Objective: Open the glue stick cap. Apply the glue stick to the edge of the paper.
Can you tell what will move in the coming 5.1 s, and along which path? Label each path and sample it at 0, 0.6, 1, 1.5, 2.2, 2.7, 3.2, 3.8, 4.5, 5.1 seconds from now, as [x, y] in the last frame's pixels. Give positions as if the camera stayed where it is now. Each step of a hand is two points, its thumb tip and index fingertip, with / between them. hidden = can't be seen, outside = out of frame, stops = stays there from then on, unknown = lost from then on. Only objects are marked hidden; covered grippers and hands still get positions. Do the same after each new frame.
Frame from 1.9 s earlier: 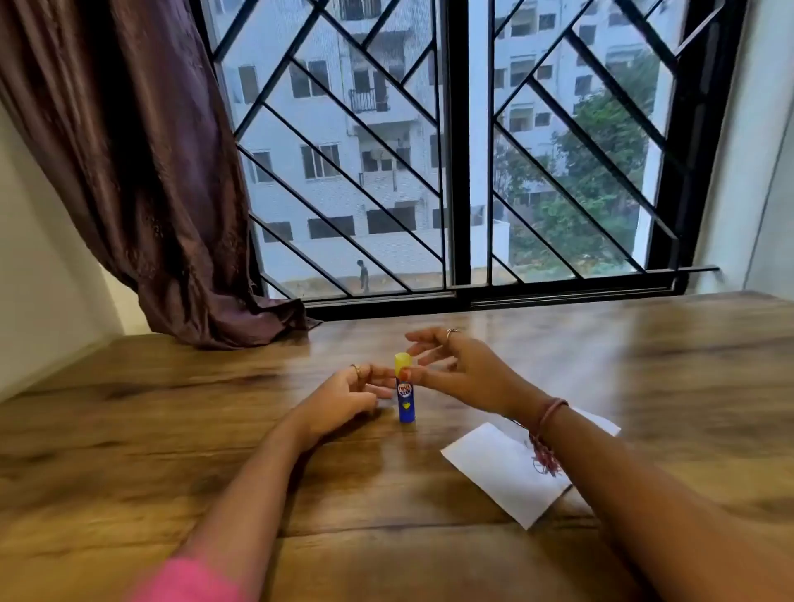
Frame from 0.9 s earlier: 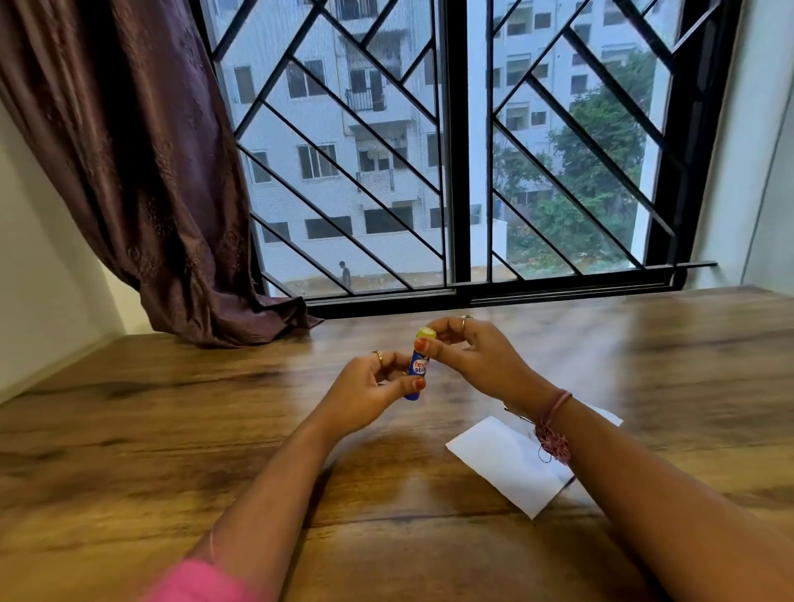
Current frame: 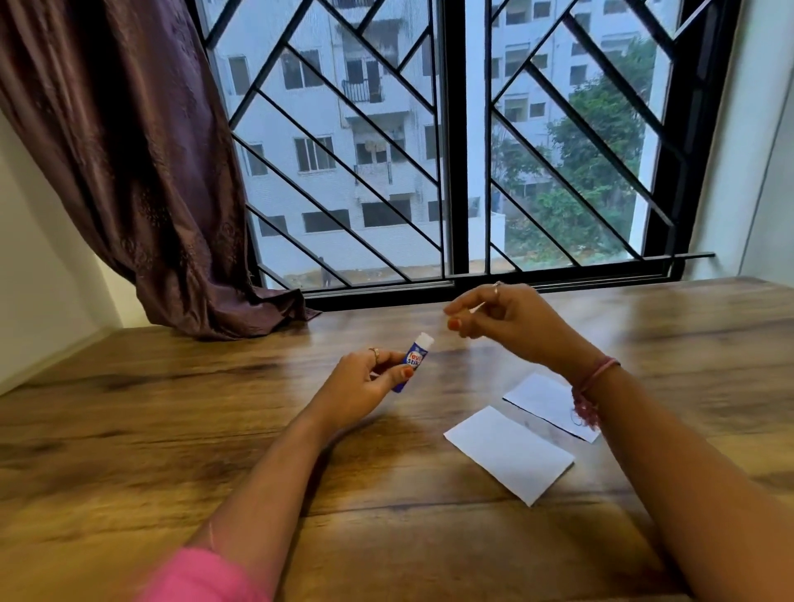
blue glue stick: [412, 362] [375, 333] [387, 331] [401, 329] [401, 332] [405, 337] [399, 335] stops
yellow glue stick cap: [430, 365] [425, 385] [425, 392] stops
left hand: [409, 369]/[414, 359] [383, 336]/[371, 325] [391, 335]/[385, 324] [397, 330]/[400, 326] [392, 327]/[402, 325] [396, 329]/[405, 331] [393, 328]/[402, 330] [399, 330]/[407, 336] [395, 329]/[403, 333] [395, 328]/[402, 331]
right hand: [450, 323]/[445, 312] [420, 390]/[410, 358] [414, 374]/[416, 346] [409, 360]/[412, 349] [419, 336]/[400, 358] [422, 343]/[401, 371] [417, 344]/[399, 364] [415, 352]/[401, 365] [417, 342]/[399, 364] [420, 337]/[402, 364]

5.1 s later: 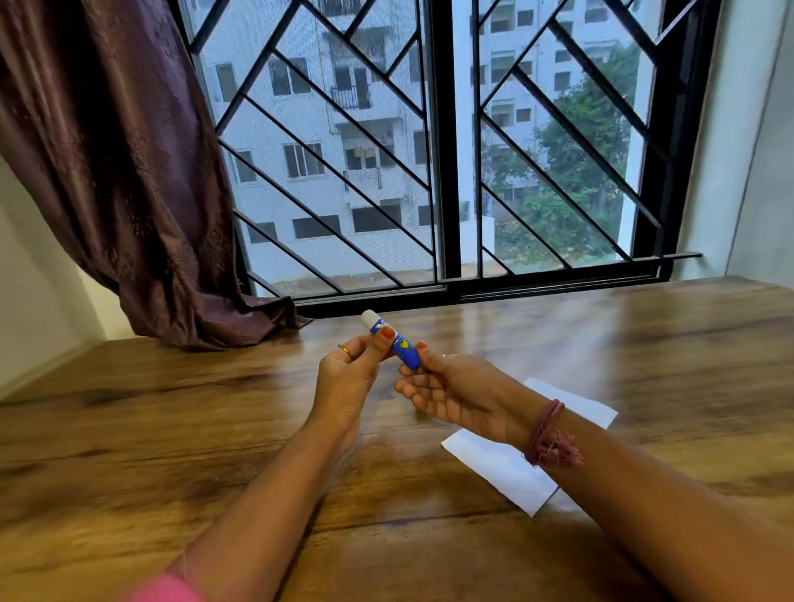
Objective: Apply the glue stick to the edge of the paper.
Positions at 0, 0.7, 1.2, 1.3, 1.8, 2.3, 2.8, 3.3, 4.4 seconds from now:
blue glue stick: [393, 340] [393, 340] [391, 341] [392, 341] [391, 339] [416, 340] [466, 331] [510, 382] [481, 424]
white paper piece: [506, 467] [506, 467] [506, 467] [506, 467] [506, 467] [506, 467] [506, 467] [506, 467] [524, 493]
left hand: [390, 336]/[397, 338] [391, 335]/[400, 340] [389, 337]/[396, 341] [388, 339]/[395, 340] [388, 337]/[397, 338] [412, 344]/[417, 340] [424, 430]/[403, 434] [418, 432]/[399, 433] [429, 432]/[401, 441]
right hand: [415, 345]/[397, 372] [415, 344]/[394, 376] [409, 351]/[393, 373] [412, 347]/[391, 377] [411, 345]/[389, 368] [420, 338]/[406, 344] [461, 321]/[458, 329] [496, 393]/[489, 391] [468, 426]/[469, 435]

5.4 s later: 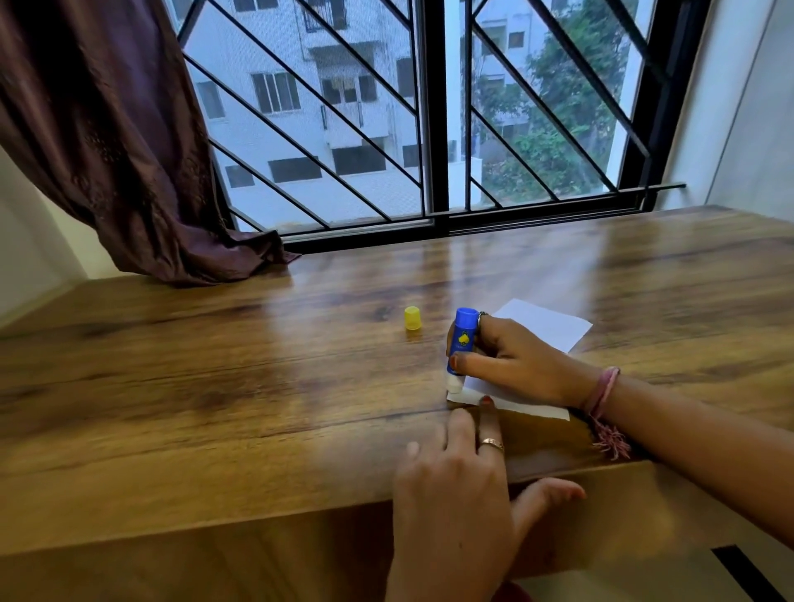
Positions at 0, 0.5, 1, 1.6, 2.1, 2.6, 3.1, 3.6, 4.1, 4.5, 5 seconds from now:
blue glue stick: [460, 350] [460, 350] [462, 347] [466, 343] [464, 339] [465, 337] [467, 331] [468, 328] [471, 323] stops
right hand: [448, 354]/[452, 357] [449, 357]/[456, 358] [452, 353]/[457, 355] [453, 352]/[461, 354] [453, 349]/[464, 352] [455, 349]/[468, 350] [457, 342]/[466, 341] [459, 337]/[471, 339] [460, 334]/[472, 335] stops

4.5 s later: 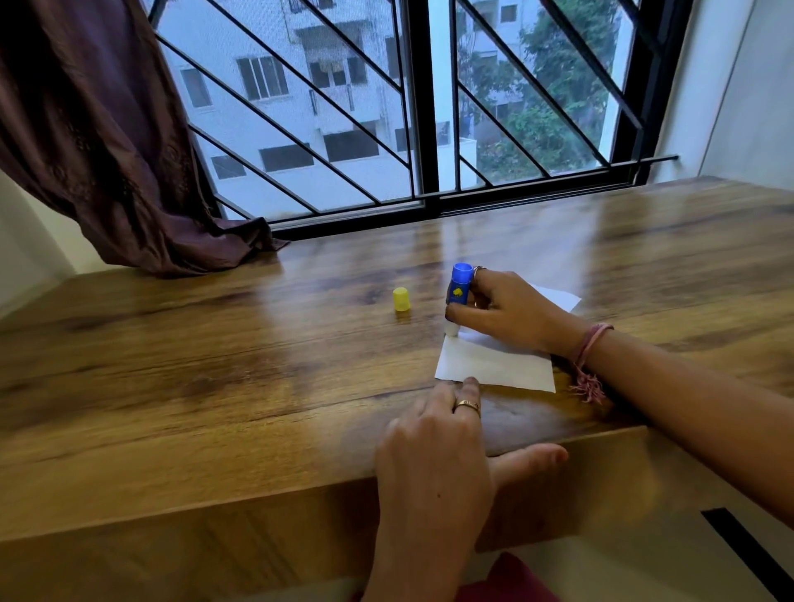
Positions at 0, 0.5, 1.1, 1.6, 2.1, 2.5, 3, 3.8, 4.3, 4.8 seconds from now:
blue glue stick: [457, 298] [457, 299] [459, 301] [509, 274] [508, 319] [517, 283] [503, 300] [501, 305] [502, 308] [503, 317]
white paper piece: [495, 360] [495, 360] [495, 360] [497, 361] [482, 373] [470, 374] stops
left hand: [567, 438]/[472, 401] [567, 436]/[470, 400] [568, 440]/[474, 406] [570, 457]/[480, 370] [476, 380]/[440, 357] [442, 375]/[433, 358] stops
right hand: [450, 310]/[463, 311] [450, 309]/[463, 310] [451, 314]/[460, 313] [491, 284]/[492, 284] [489, 324]/[482, 329] [505, 292]/[499, 296] [493, 304]/[491, 306] [493, 312]/[490, 309] [494, 318]/[492, 313] [492, 326]/[489, 324]

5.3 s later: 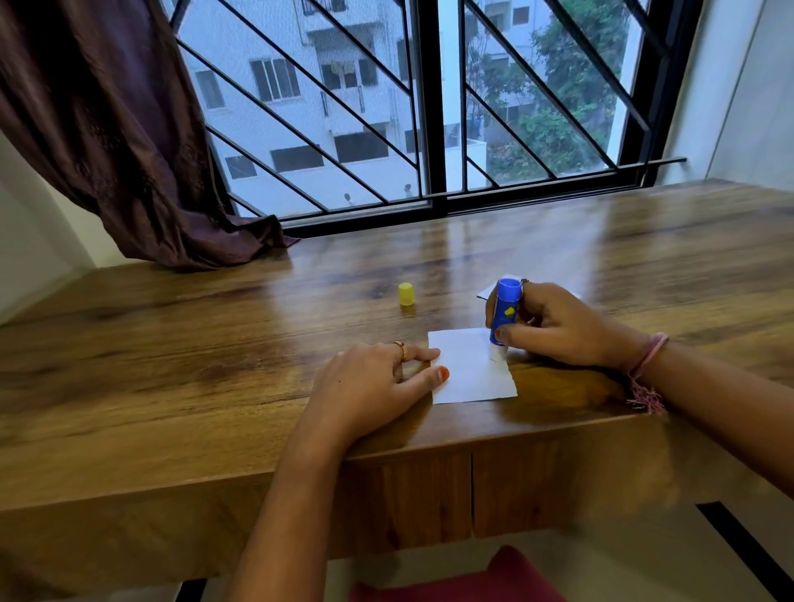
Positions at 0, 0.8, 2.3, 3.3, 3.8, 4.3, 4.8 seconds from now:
blue glue stick: [504, 319] [504, 321] [509, 345] [500, 344] stops
right hand: [495, 327]/[492, 328] [495, 333]/[490, 332] [502, 359]/[493, 352] [495, 356]/[486, 350] [495, 360]/[486, 352] stops

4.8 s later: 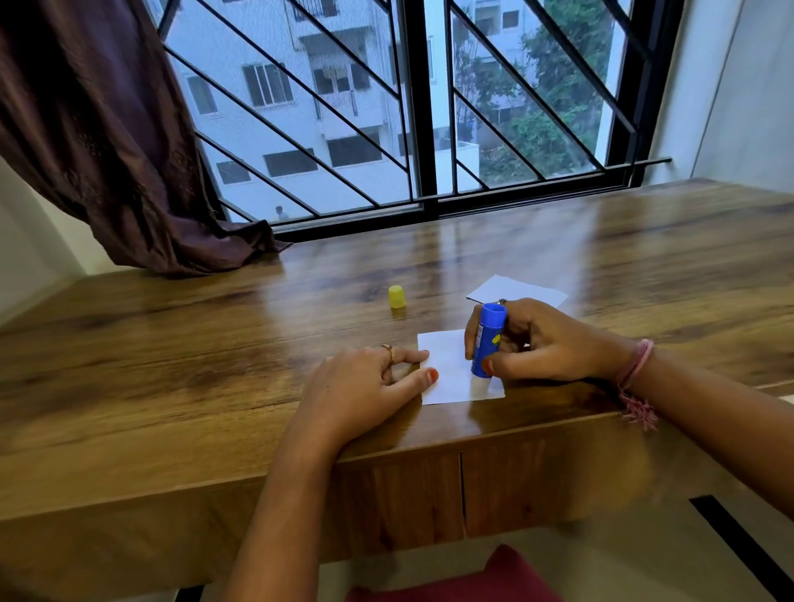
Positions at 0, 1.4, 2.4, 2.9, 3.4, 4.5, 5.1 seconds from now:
blue glue stick: [486, 349] [452, 354] [447, 356] [459, 332] [520, 243] stops
white paper piece: [459, 367] [459, 367] [459, 367] [459, 367] [456, 367] [449, 351] [449, 347]
left hand: [433, 364]/[427, 348] [424, 360]/[425, 352] [425, 363]/[430, 358] [425, 360]/[425, 351] [415, 348]/[419, 340] [428, 367]/[451, 354] [428, 367]/[449, 356]
right hand: [478, 361]/[467, 353] [448, 367]/[440, 361] [438, 366]/[427, 363] [451, 343]/[436, 334] [511, 244]/[503, 246] [519, 244]/[512, 246] [515, 247]/[509, 251]

